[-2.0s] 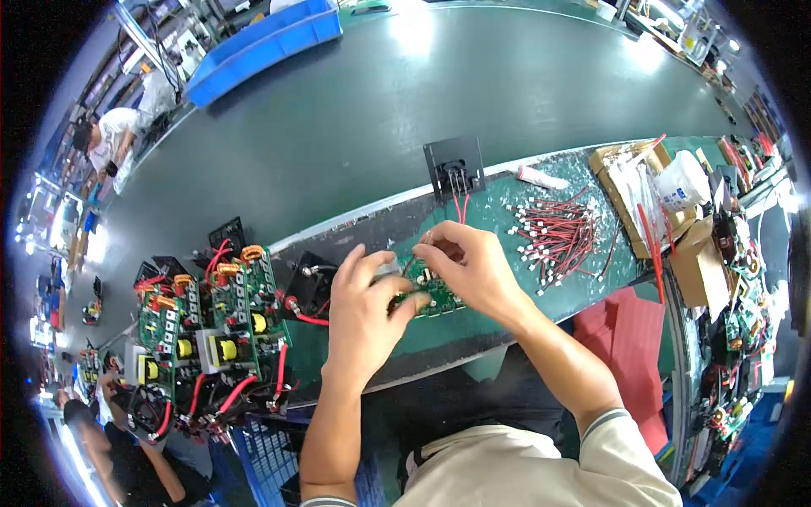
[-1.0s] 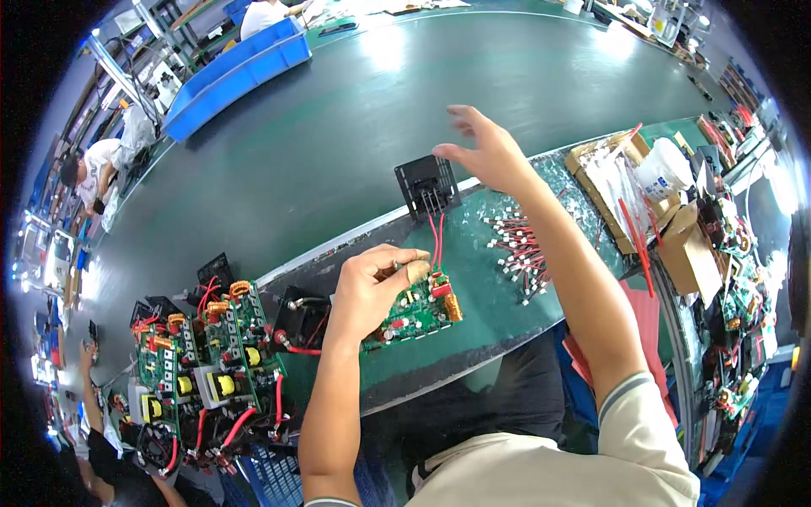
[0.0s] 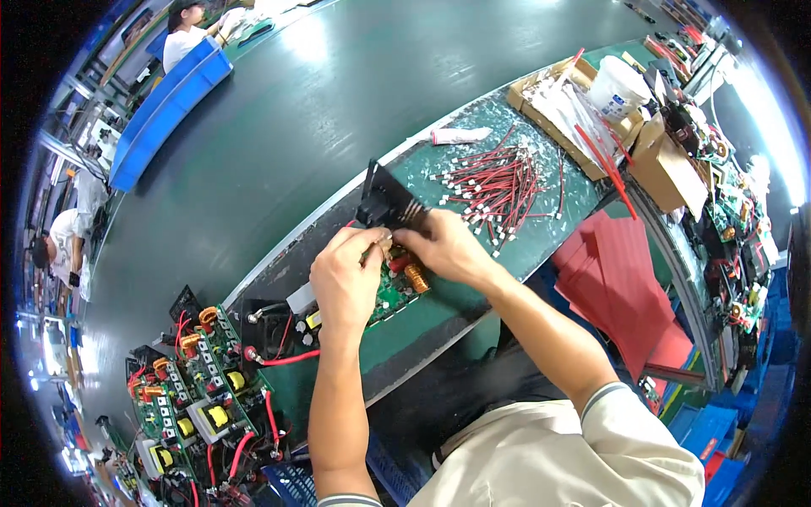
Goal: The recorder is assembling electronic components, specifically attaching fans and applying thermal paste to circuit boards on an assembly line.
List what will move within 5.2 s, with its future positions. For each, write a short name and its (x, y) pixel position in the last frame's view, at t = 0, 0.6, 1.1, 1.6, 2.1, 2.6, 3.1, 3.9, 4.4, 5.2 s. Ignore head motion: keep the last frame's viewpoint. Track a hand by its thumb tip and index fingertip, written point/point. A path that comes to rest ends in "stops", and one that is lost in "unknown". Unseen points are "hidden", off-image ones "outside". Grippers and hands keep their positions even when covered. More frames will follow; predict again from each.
black vented socket panel with red wires: (392, 203) (407, 196) (400, 204) (403, 188) (400, 195) (400, 195) (385, 192) (379, 199) (391, 178) (391, 178)
left hand: (375, 246)/(377, 231) (373, 250)/(380, 232) (383, 249)/(383, 237) (383, 243)/(383, 226) (389, 247)/(390, 235) (380, 245)/(382, 230) (372, 235)/(369, 223) (368, 238)/(367, 226) (389, 322)/(349, 263) (387, 309)/(344, 251)
right hand: (399, 233)/(403, 234) (406, 235)/(404, 235) (409, 243)/(403, 215) (409, 221)/(421, 215) (422, 235)/(439, 232) (410, 228)/(421, 235) (399, 231)/(400, 223) (401, 241)/(397, 215) (416, 305)/(399, 246) (407, 299)/(395, 250)

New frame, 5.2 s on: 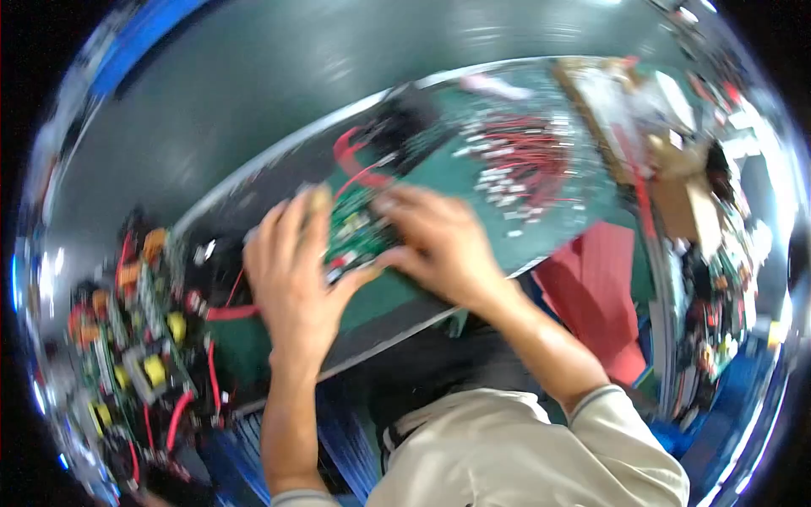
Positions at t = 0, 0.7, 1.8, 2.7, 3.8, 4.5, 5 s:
green circuit board with yellow transformer and red cables: (336, 243) (335, 226) (335, 226) (343, 230) (328, 235) (329, 232) (334, 229)
long red applicator brush: (636, 180) (641, 178) (648, 156) (695, 182) (538, 267) (511, 277) (560, 263)
left hand: (360, 271)/(323, 194) (261, 188)/(230, 158) (280, 194)/(266, 171) (337, 199)/(316, 160) (339, 196)/(323, 159) stops
right hand: (386, 263)/(383, 203) (638, 211)/(642, 209) (624, 143)/(625, 133) (668, 169)/(664, 151) (461, 246)/(456, 231) (429, 244)/(420, 232) (484, 253)/(473, 232)

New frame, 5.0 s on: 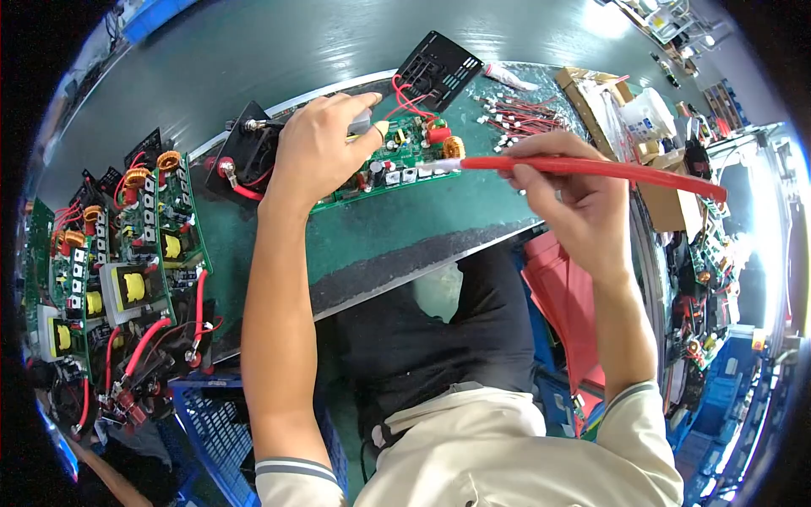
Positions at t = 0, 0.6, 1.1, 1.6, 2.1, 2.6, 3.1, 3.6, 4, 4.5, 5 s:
green circuit board with yellow transformer and red cables: (373, 155) (367, 160) (395, 146) (374, 115) outside outside stops
black vented socket panel with red wires: (438, 71) (438, 71) (438, 71) (438, 71) outside outside stops
long red applicator brush: (589, 167) (545, 179) (699, 178) (613, 157) stops
green circuit board with yellow transformer and red cables: hidden hidden hidden (41, 280) (41, 280) hidden (38, 265) hidden (431, 267) (407, 217) (391, 195)
black vented socket panel with red wires: hidden hidden hidden hidden hidden hidden hidden hidden (475, 476) (464, 382) (473, 315)
left hand: (379, 127)/(372, 98) (376, 129)/(370, 101) (344, 136)/(342, 92) (268, 119)/(250, 99) outside unknown
right hand: (522, 170)/(514, 150) (459, 183)/(447, 168) (665, 140)/(669, 126) (622, 157)/(617, 136) (574, 153)/(563, 128) (502, 174)/(484, 149) (528, 205)/(517, 186) (513, 180)/(493, 161) (561, 159)/(492, 145) (437, 152)/(417, 154) (413, 125)/(409, 126)

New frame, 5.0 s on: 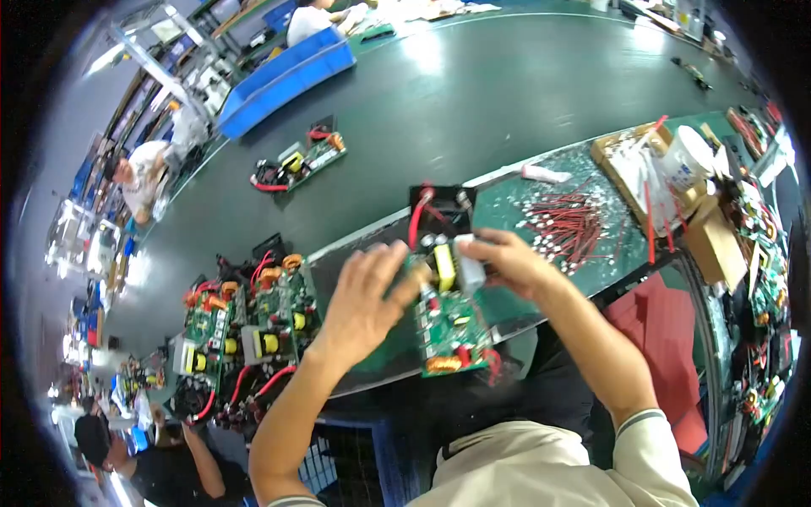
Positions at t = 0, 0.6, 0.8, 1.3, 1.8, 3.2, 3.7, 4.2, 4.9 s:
black vented socket panel with red wires: (499, 384) (509, 357) stops
white and pink glue tube: (545, 175) (545, 175) (545, 175) (545, 175) (530, 156) (507, 252) (498, 252) (499, 251) (545, 196)
left hand: (399, 308)/(419, 276) (369, 297)/(357, 270) (357, 271)/(360, 247) (417, 220)/(430, 200) (474, 182)/(437, 155) (457, 268)/(450, 228) (461, 269)/(443, 233) (458, 268)/(443, 234) (422, 246)/(437, 210)
right hand: (460, 245)/(467, 235) (458, 246)/(469, 223) (487, 247)/(492, 227) (546, 204)/(543, 186) (528, 172)/(536, 157) (514, 248)/(502, 243) (503, 247)/(493, 242) (503, 246)/(495, 241) (552, 189)/(550, 183)

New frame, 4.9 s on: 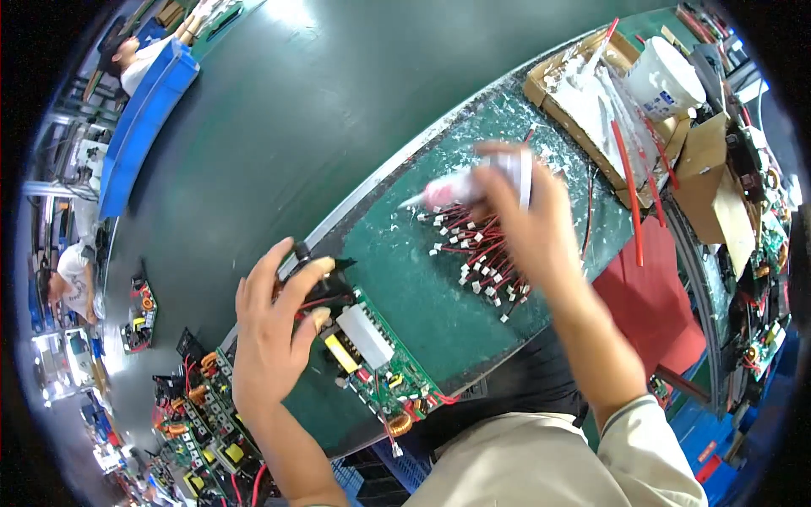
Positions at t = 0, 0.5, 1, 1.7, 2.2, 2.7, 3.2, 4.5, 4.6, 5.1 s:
green circuit board with yellow transformer and red cables: (373, 357) (373, 357) (370, 355) (337, 345) (339, 352) stops
black vented socket panel with red wires: hidden (470, 381) (511, 411) (372, 208) (382, 198) (382, 198) (382, 198) (372, 255) (372, 257) (362, 278)
white and pink glue tube: (471, 184) (502, 131) stops
left hand: (316, 315)/(315, 264) (322, 282)/(296, 192) (319, 285)/(288, 204) (286, 382)/(238, 368) (362, 329)/(353, 298) (364, 335)/(363, 318) (376, 330)/(360, 293) (367, 311)/(367, 292) stops
right hand: (481, 174)/(476, 159) (489, 389)/(498, 345) (502, 425)/(522, 389) (412, 235)/(377, 208) (374, 297)/(386, 286) (384, 298)/(382, 308) (387, 309)/(388, 310) (405, 294)/(393, 275) (405, 296)/(394, 278) (403, 303)/(388, 272)

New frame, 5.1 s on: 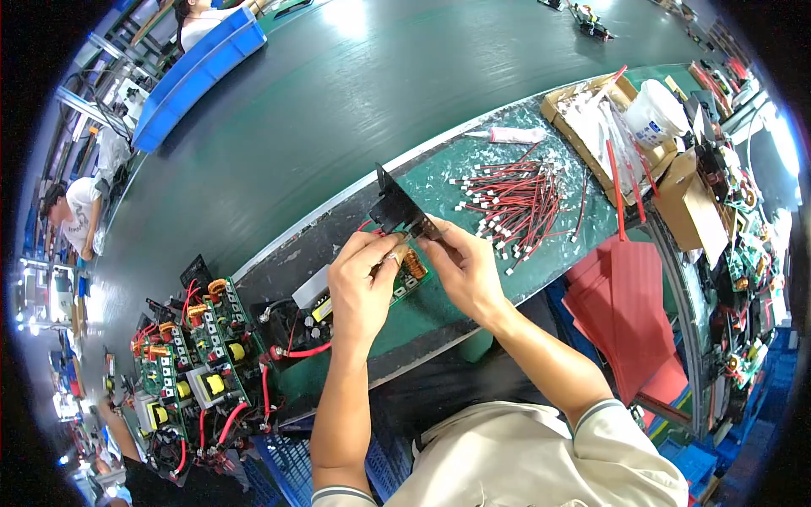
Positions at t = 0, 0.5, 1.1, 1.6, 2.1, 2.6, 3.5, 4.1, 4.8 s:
black vented socket panel with red wires: (402, 208) (420, 196) (438, 213) (421, 196) (412, 200) (411, 200) (419, 196) stops
left hand: (392, 255)/(394, 238) (398, 252)/(398, 227) (405, 280)/(408, 261) (394, 243)/(394, 224) (386, 246)/(394, 226) (386, 245)/(394, 228) (382, 312)/(343, 260) (382, 317)/(352, 251) (371, 305)/(332, 247)
right hand: (424, 245)/(416, 219) (439, 233)/(450, 230) (417, 265)/(416, 281) (414, 235)/(417, 220) (422, 237)/(419, 213) (422, 239)/(420, 213) (412, 299)/(395, 254) (410, 308)/(401, 265) (591, 253)/(603, 238)

